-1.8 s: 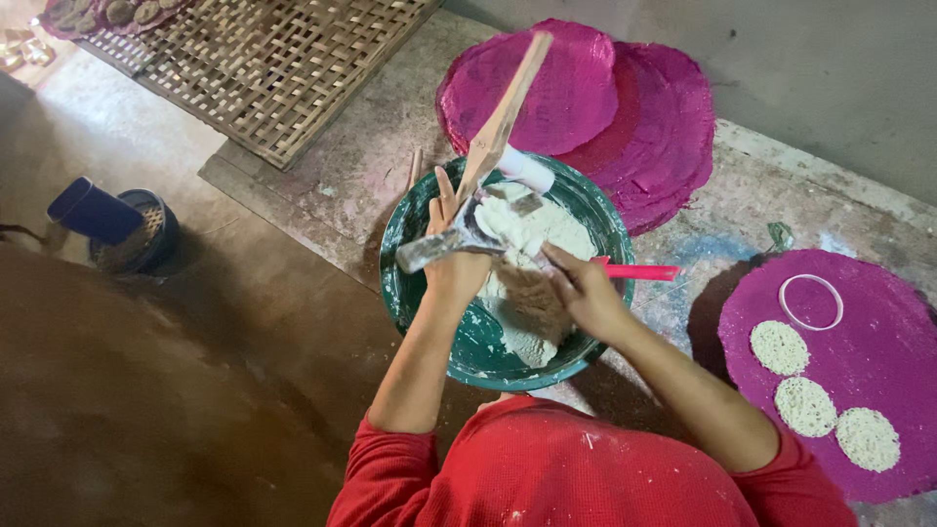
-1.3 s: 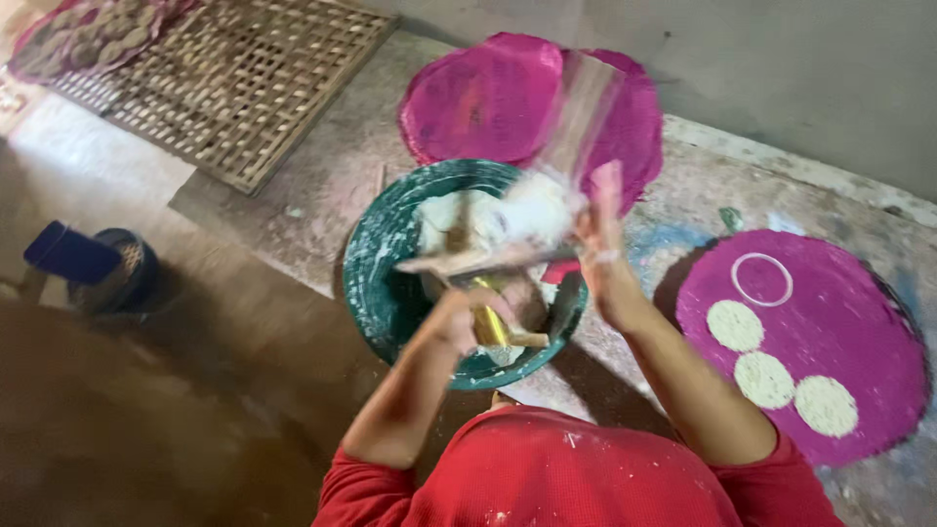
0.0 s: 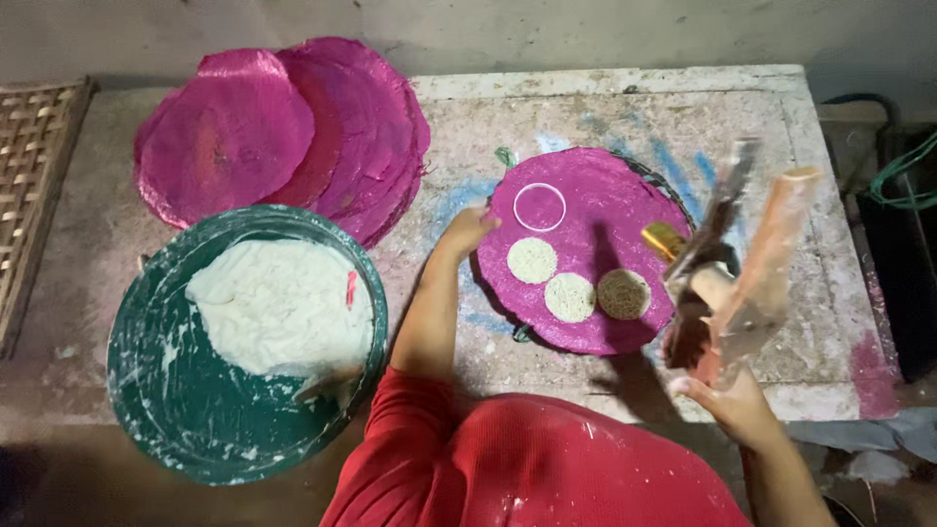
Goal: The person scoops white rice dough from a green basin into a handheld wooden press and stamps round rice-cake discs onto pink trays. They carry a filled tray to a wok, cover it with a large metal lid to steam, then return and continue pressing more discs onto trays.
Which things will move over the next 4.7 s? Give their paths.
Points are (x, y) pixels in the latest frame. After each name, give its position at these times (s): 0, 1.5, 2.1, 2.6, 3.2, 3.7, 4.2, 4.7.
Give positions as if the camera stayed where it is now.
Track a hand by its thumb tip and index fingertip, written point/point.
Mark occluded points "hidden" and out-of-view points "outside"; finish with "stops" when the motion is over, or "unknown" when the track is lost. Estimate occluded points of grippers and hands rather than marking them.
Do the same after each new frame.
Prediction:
wooden press base with brass cylinder: (698, 249) (547, 305) (507, 270) (526, 257) (529, 258) (509, 255) (619, 216) (602, 220)
wooden press plunger with white piston: (750, 293) (589, 271) (529, 244) (548, 234) (547, 236) (531, 232) (667, 212) (642, 214)
white plastic ring: (539, 206) (539, 206) (539, 206) (539, 206) (539, 206) (539, 206) (525, 280) (516, 232)
left hand: (512, 215)/(503, 201) (459, 213)/(489, 195) (419, 202)/(432, 201) (445, 181)/(461, 185) (450, 187)/(461, 190) (431, 169)/(456, 159) (525, 307)/(525, 230) (528, 221)/(506, 176)
right hand: (678, 384)/(699, 330) (636, 297)/(622, 344) (556, 251)/(582, 299) (575, 249)/(602, 280) (573, 250)/(601, 288) (566, 258)/(570, 256) (680, 261)/(637, 255) (659, 258)/(624, 275)

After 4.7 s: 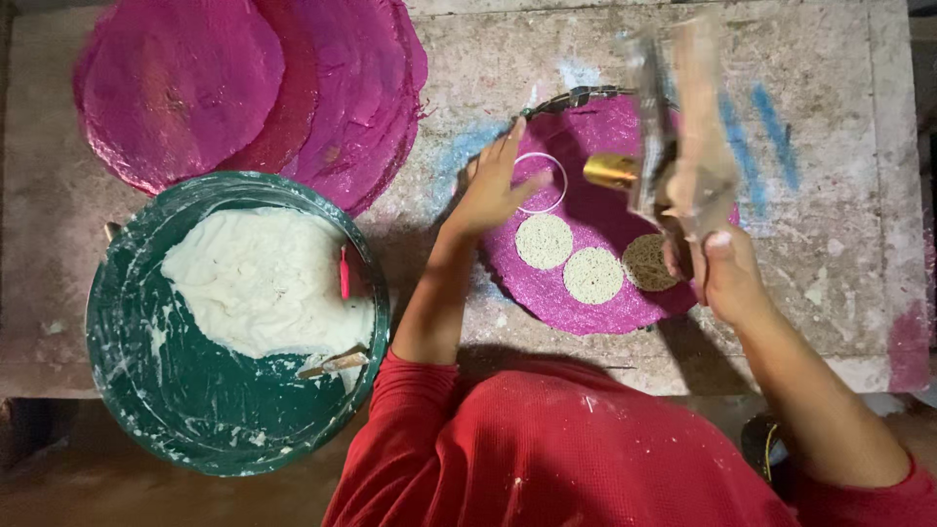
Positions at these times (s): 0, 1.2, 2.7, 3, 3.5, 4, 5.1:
wooden press base with brass cylinder: (647, 179) (522, 163) (156, 428) (209, 376) (132, 407) (137, 403) (181, 384)
wooden press plunger with white piston: (700, 173) (536, 133) (349, 467) (204, 311) (83, 322) (95, 318) (173, 295)
wooden spatula: (332, 365) (332, 365) hidden hidden (282, 336) (336, 354) (176, 378)
left hand: (553, 175)/(526, 115) (393, 78)/(444, 93) (243, 432)/(246, 395) (237, 398)/(250, 373) (168, 378)/(111, 372) (176, 380)/(118, 366) (221, 368)/(193, 343)
right hand: (720, 234)/(666, 243) (573, 142)/(589, 159) (388, 434)/(373, 401) (263, 260)/(195, 250) (302, 345)/(333, 322) (349, 362)/(365, 347) (227, 353)/(206, 347)

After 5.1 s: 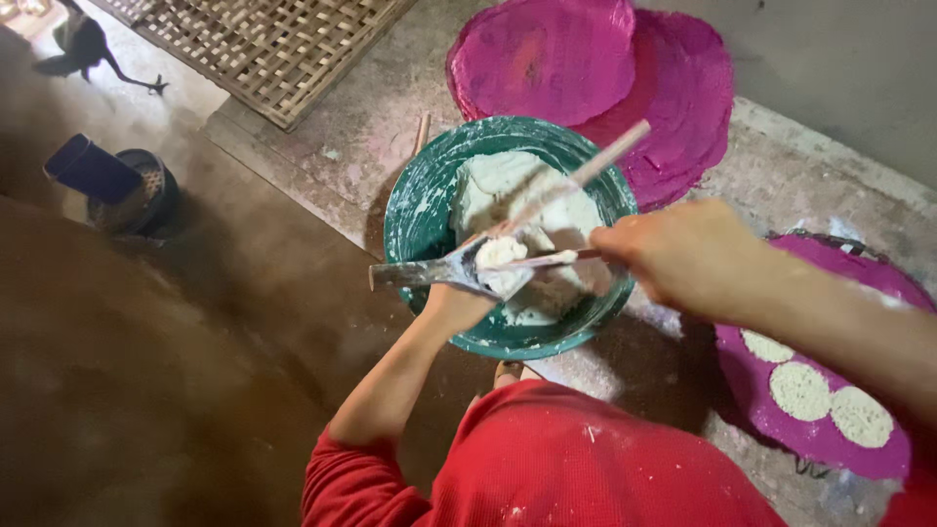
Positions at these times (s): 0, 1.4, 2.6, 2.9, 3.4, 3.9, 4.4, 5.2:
wooden press base with brass cylinder: (480, 268) (465, 223) (395, 237) (545, 298) (705, 417) (834, 421) outside (824, 387)
wooden press plunger with white piston: (534, 208) (486, 133) (422, 139) (675, 237) (810, 510) (904, 456) outside (888, 388)
wooden spatula: (553, 259) (544, 251) hidden hidden (543, 332) stops
round woven tray with pink liner: (832, 354) (832, 354) (832, 354) (832, 354) (832, 354) (832, 354) (840, 384) (858, 385)
left hand: (518, 276)/(509, 247) (492, 223)/(481, 184) (426, 264)/(437, 233) (564, 347)/(591, 326) (735, 468)/(760, 442) (815, 434)/(843, 410) (727, 311)/(736, 296) (809, 252)/(821, 273)
right hand: (628, 265)/(604, 253) (576, 280)/(562, 244) (620, 282)/(591, 253) (694, 313)/(675, 196) (803, 511)/(847, 503) outside/(862, 489) outside (913, 435)/(867, 478)

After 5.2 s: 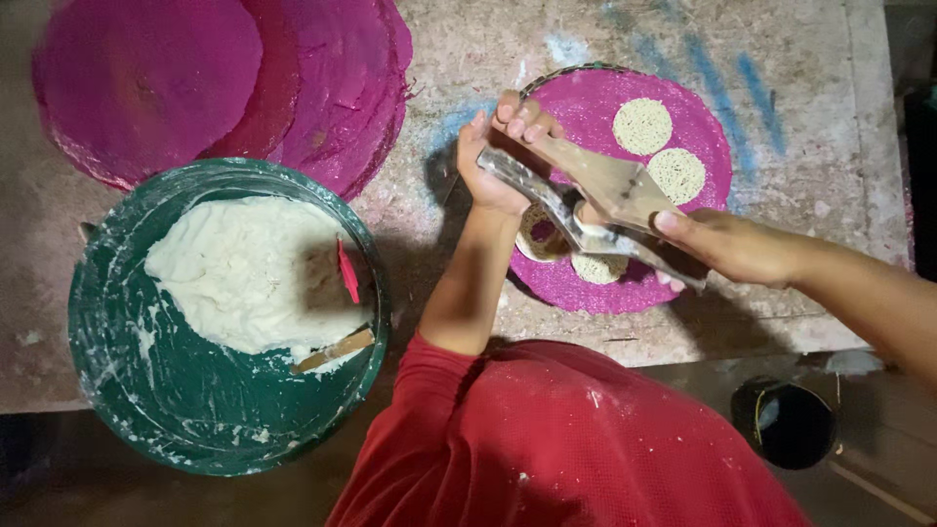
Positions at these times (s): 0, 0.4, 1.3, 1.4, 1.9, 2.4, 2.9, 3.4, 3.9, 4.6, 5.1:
wooden press base with brass cylinder: (578, 227) (564, 223) (600, 185) (621, 183) (752, 209) (776, 230) (651, 218) (616, 206) (593, 191) (622, 179) (703, 155)
wooden press plunger with white piston: (622, 193) (591, 191) (658, 173) (690, 180) (824, 235) (848, 260) (695, 188) (641, 174) (616, 162) (645, 151) (758, 160)
white plastic ring: (543, 233) (543, 233) (545, 233) (546, 233) (560, 212) (613, 198) stops
left hand: (480, 110)/(503, 125) (464, 115)/(484, 128) (529, 245)/(523, 221) (540, 255)/(526, 218) (559, 254)/(534, 166) (615, 212)/(604, 135) (545, 78)/(583, 102) (517, 94)/(532, 119) (501, 75)/(516, 100) (524, 72)/(543, 89) (612, 234)/(588, 155)
right hand: (664, 217)/(663, 264) (624, 221)/(642, 262) (694, 236)/(656, 246) (716, 239)/(663, 247) (826, 292)/(760, 241) (855, 320)/(781, 276) (720, 211)/(706, 268) (670, 198)/(701, 244) (646, 191)/(659, 208) (667, 179)/(685, 196) (779, 233)/(727, 237)

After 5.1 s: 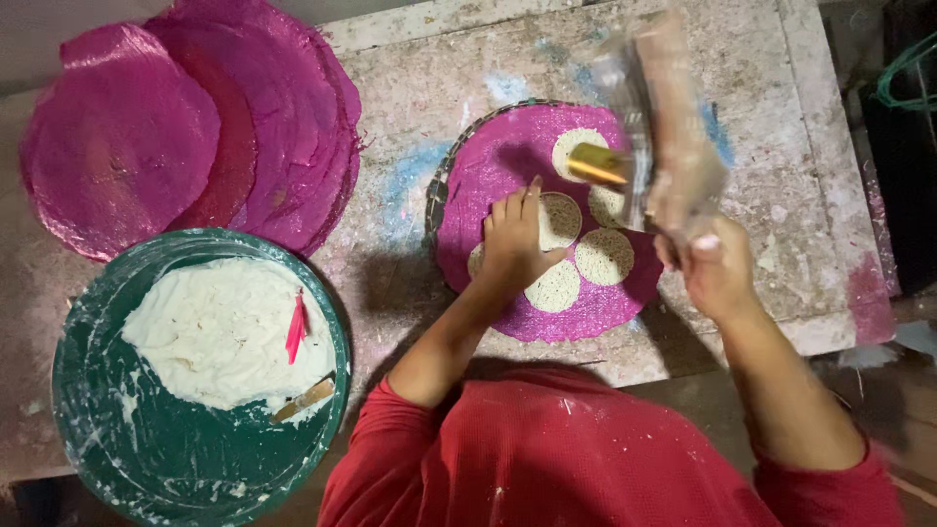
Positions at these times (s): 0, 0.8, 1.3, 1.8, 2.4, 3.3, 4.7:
wooden press base with brass cylinder: (632, 173) (468, 396) outside (120, 451) (109, 486) (189, 434) (86, 435)
wooden press plunger with white piston: (684, 173) (524, 431) outside (82, 346) (40, 414) (170, 342) outside
wooden spatula: (303, 401) (303, 401) (303, 401) (303, 401) (217, 385) (213, 363) (109, 375)
white plastic ring: (552, 221) (478, 177) stops
left hand: (567, 254)/(532, 181) (528, 390)/(543, 352) (309, 500)/(326, 456) (172, 460)/(172, 427) (134, 442)/(96, 444) (219, 413)/(145, 377) (117, 391)/(54, 377)
right hand: (709, 244)/(671, 249) (589, 406)/(592, 335) outside/(444, 480) (109, 332)/(12, 354) (256, 383)/(258, 373) (217, 382)/(223, 352) (159, 386)/(108, 364)

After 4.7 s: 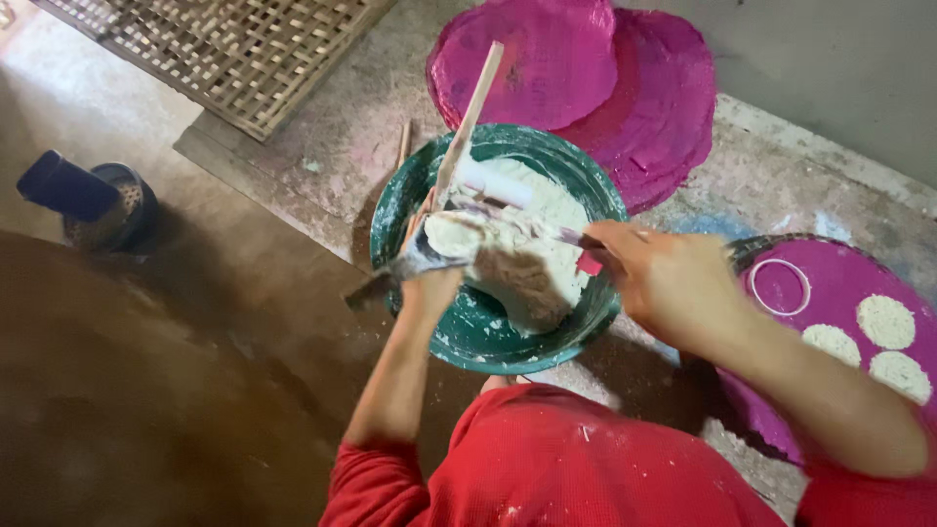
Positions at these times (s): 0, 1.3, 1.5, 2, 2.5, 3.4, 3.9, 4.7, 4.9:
wooden press base with brass cylinder: (439, 246) (652, 358) (697, 416) (846, 433) outside outside (839, 459) (803, 389) (821, 406)
wooden press plunger with white piston: (457, 164) (906, 376) (849, 523) outside outside outside (931, 470) (855, 385) (868, 395)
wooden spatula: (542, 228) (531, 354) stops
white plastic ring: (779, 287) (779, 287) (779, 287) (779, 287) (779, 287) (800, 399) stops
round woven tray with pink liner: (837, 351) (837, 351) (837, 351) (837, 351) (817, 386) (868, 398) stops
left hand: (482, 236)/(463, 197) (681, 425)/(708, 385) (739, 461)/(754, 433) (863, 480)/(901, 446) (711, 304)/(725, 280) (756, 430)/(793, 349) (844, 328)/(915, 324) (755, 264)/(762, 273) (757, 279)/(778, 287)
right hand: (598, 263)/(586, 225) outside/(828, 268) outside/(863, 483) outside outside outside outside (888, 418)/(871, 492) (904, 431)/(891, 502)

